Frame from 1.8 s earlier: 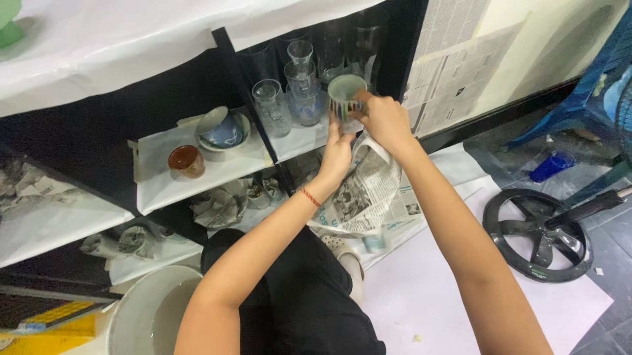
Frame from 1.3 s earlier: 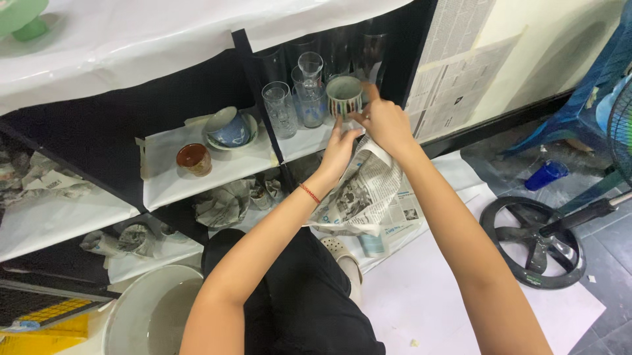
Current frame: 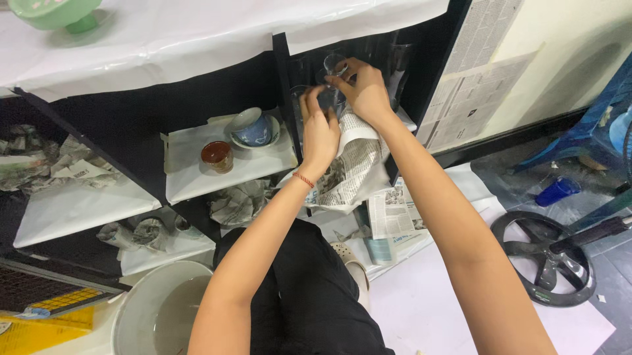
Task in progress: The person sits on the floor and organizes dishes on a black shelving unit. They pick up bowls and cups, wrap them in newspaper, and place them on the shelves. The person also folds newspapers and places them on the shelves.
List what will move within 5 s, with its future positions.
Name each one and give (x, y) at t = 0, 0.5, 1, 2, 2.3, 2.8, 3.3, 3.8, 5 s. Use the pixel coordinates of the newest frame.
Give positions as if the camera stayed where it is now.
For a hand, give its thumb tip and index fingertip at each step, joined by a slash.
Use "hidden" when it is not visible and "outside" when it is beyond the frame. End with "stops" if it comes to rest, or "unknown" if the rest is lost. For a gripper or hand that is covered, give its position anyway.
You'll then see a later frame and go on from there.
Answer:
newspaper sheet with blue headline: (348, 166) (354, 165) (383, 171) (379, 171) (383, 187) (353, 228) (342, 195) (323, 211) (230, 216)
small clear stemmed glass: (336, 67) (344, 67) (386, 71) (367, 89) (363, 91) (363, 91) (364, 92) (367, 92) (181, 155)
left hand: (331, 110)/(322, 88) (335, 105)/(317, 81) (386, 168)/(367, 130) (362, 144)/(366, 126) (382, 172)/(375, 133) (335, 151)/(345, 146) (350, 149)/(348, 132) (329, 172)/(325, 152) (221, 162)/(192, 148)
right hand: (330, 80)/(338, 70) (343, 60)/(354, 52) (384, 69)/(398, 65) (362, 102)/(381, 83) (368, 105)/(386, 82) (335, 143)/(331, 131) (363, 100)/(366, 92) (370, 108)/(371, 99) (196, 154)/(196, 146)

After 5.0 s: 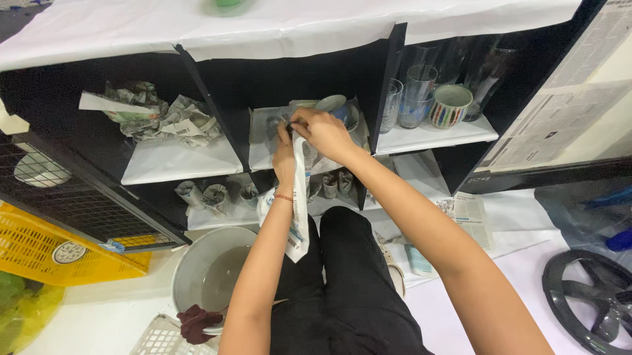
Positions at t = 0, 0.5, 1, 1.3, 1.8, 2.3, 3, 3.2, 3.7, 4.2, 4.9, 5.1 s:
newspaper sheet with blue headline: (299, 192) (307, 174) (305, 171) (305, 177) (293, 199) (306, 211) (355, 212) (389, 211) (425, 203) (434, 201) (412, 196) (408, 190)
small clear stemmed glass: (279, 125) (293, 128) (290, 133) (287, 136) (277, 159) (292, 172) (378, 174) (419, 169) (461, 161) (468, 153) (485, 99) (477, 83)
small brown cup: hidden (298, 126) (294, 131) (294, 130) (290, 151) (311, 166) (389, 168) (434, 160) (475, 157) (483, 144) (499, 98) (491, 82)
blue ceramic teacup: (334, 108) (329, 107) (326, 107) (326, 100) (315, 137) (330, 168) (396, 172) (434, 165) (465, 157) (470, 142) (480, 107) (474, 93)
left hand: (302, 141)/(279, 123) (304, 146)/(288, 128) (303, 143)/(285, 126) (305, 142)/(282, 128) (292, 171)/(283, 150) (310, 186)/(306, 167) (368, 170)/(382, 171) (423, 184)/(419, 165) (445, 156)/(452, 140) (474, 174)/(460, 124) (459, 166)/(434, 136) (435, 146)/(438, 137)
right hand: (292, 127)/(293, 120) (330, 117)/(328, 102) (329, 124)/(329, 115) (331, 124)/(329, 114) (330, 171)/(317, 156) (326, 215)/(327, 185) (365, 215)/(404, 162) (397, 207)/(442, 157) (448, 191)/(472, 166) (461, 167)/(478, 158) (465, 125)/(496, 109) (458, 109)/(489, 94)

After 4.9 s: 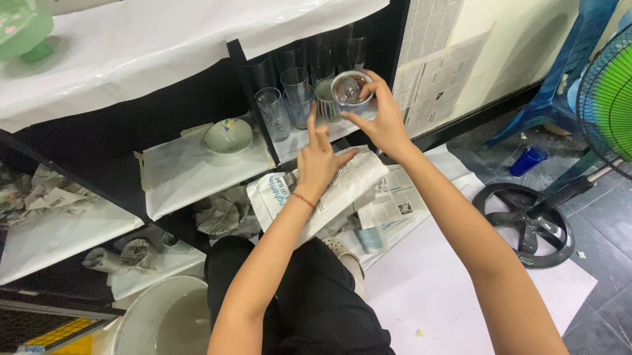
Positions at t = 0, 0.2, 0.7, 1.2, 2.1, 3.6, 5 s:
newspaper sheet with blue headline: (326, 192) (325, 187) (298, 189) (317, 171) (310, 161) (298, 162) (303, 214)
small clear stemmed glass: (346, 90) (335, 77) (313, 69) (309, 72) (311, 70) (314, 71) (307, 78)
small brown cup: (354, 87) (344, 74) (332, 69) (331, 73) (331, 77) (329, 77) (325, 82)
blue ceramic teacup: (353, 95) (344, 84) (333, 79) (331, 83) (330, 85) (331, 87) (326, 90)
left hand: (357, 152)/(324, 132) (334, 139)/(333, 130) (332, 139)/(334, 110) (320, 108)/(309, 76) (307, 75)/(305, 73) (310, 77)/(307, 73) (285, 151)/(280, 143)
right hand: (344, 115)/(363, 94) (334, 102)/(353, 82) (321, 95)/(338, 76) (325, 97)/(335, 80) (322, 97)/(330, 83) (319, 99)/(336, 82) (344, 151)/(352, 133)

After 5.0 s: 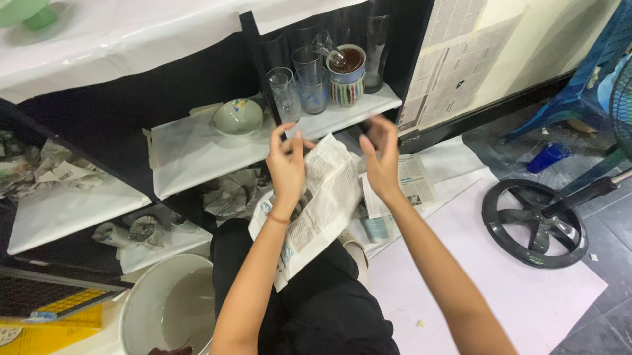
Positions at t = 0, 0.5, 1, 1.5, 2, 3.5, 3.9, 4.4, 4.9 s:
newspaper sheet with blue headline: (314, 202) (262, 221) (252, 254) (213, 268) (241, 276) (255, 269) (252, 277) (227, 285) (250, 281)
left hand: (299, 135)/(294, 126) (242, 203)/(263, 187) (254, 299)/(230, 259) (254, 310)/(235, 285) (226, 314)/(230, 292) (178, 320)/(169, 310) (198, 341)/(195, 329) outside (191, 354)/(174, 347)
right hand: (362, 138)/(372, 120) (350, 224)/(353, 210) (284, 256)/(286, 230) (263, 323)/(216, 291) (274, 245)/(276, 238) (338, 263)/(322, 250) (316, 272)/(313, 266) (292, 280)/(292, 262) (321, 278)/(310, 276)

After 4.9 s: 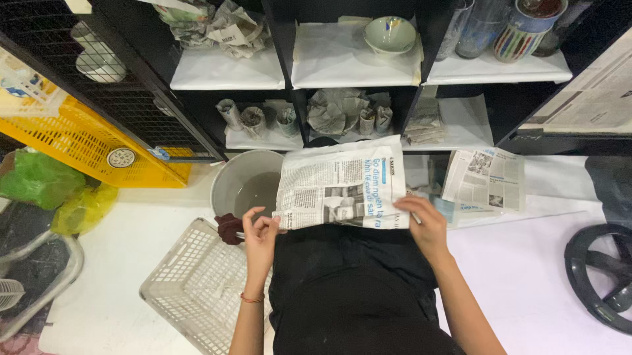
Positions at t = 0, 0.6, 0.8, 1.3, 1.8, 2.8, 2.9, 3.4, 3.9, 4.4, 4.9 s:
newspaper sheet with blue headline: (343, 185) (338, 195) (338, 194) (335, 189) (336, 143) (346, 210) (350, 204) (372, 194) (380, 190) (390, 181) (391, 200)
left hand: (276, 220)/(264, 209) (295, 213)/(280, 197) (297, 215)/(275, 200) (313, 212)/(281, 165) (325, 156)/(326, 138) (304, 169)/(312, 173) (298, 160)/(320, 161) (346, 188)/(332, 164) (368, 192)/(374, 176) (372, 181)/(374, 165) (361, 192)/(373, 180)
right hand: (406, 211)/(399, 204) (397, 224)/(378, 197) (388, 218)/(393, 183) (375, 191)/(397, 147) (394, 178)/(411, 148) (402, 197)/(405, 210) (406, 201)/(410, 212) (403, 209)/(413, 178) (421, 193)/(422, 170) (420, 197)/(425, 173) (406, 204)/(404, 192)

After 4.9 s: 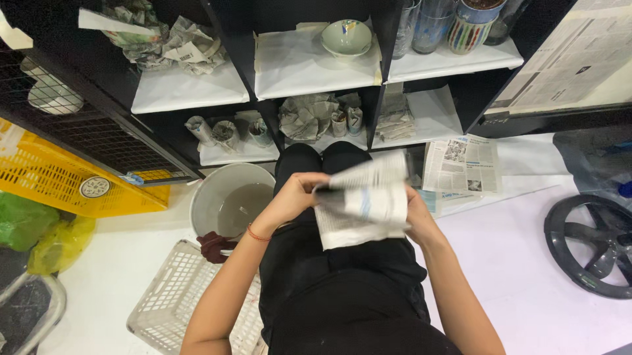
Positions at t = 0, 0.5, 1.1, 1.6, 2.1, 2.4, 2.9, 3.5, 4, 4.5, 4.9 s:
newspaper sheet with blue headline: (363, 201) (372, 233) (373, 243) (368, 206) (400, 189) (424, 155) (438, 116) (436, 98) (390, 109) stops
left hand: (332, 198)/(342, 185) (347, 216)/(360, 209) (337, 220)/(363, 212) (343, 177)/(367, 182) (388, 191)/(394, 176) (407, 142)/(407, 126) (399, 82)/(395, 74) (394, 129)/(389, 123) (392, 144)/(387, 139) (393, 117)/(384, 105) (394, 120)/(385, 111)
right hand: (379, 204)/(377, 192) (380, 239)/(373, 209) (389, 231)/(382, 230) (394, 220)/(368, 215) (429, 194)/(428, 173) (426, 165)/(427, 164) (439, 137)/(438, 136) (437, 118)/(440, 116) (391, 118)/(407, 109) (395, 125)/(396, 106) (387, 136)/(399, 115)

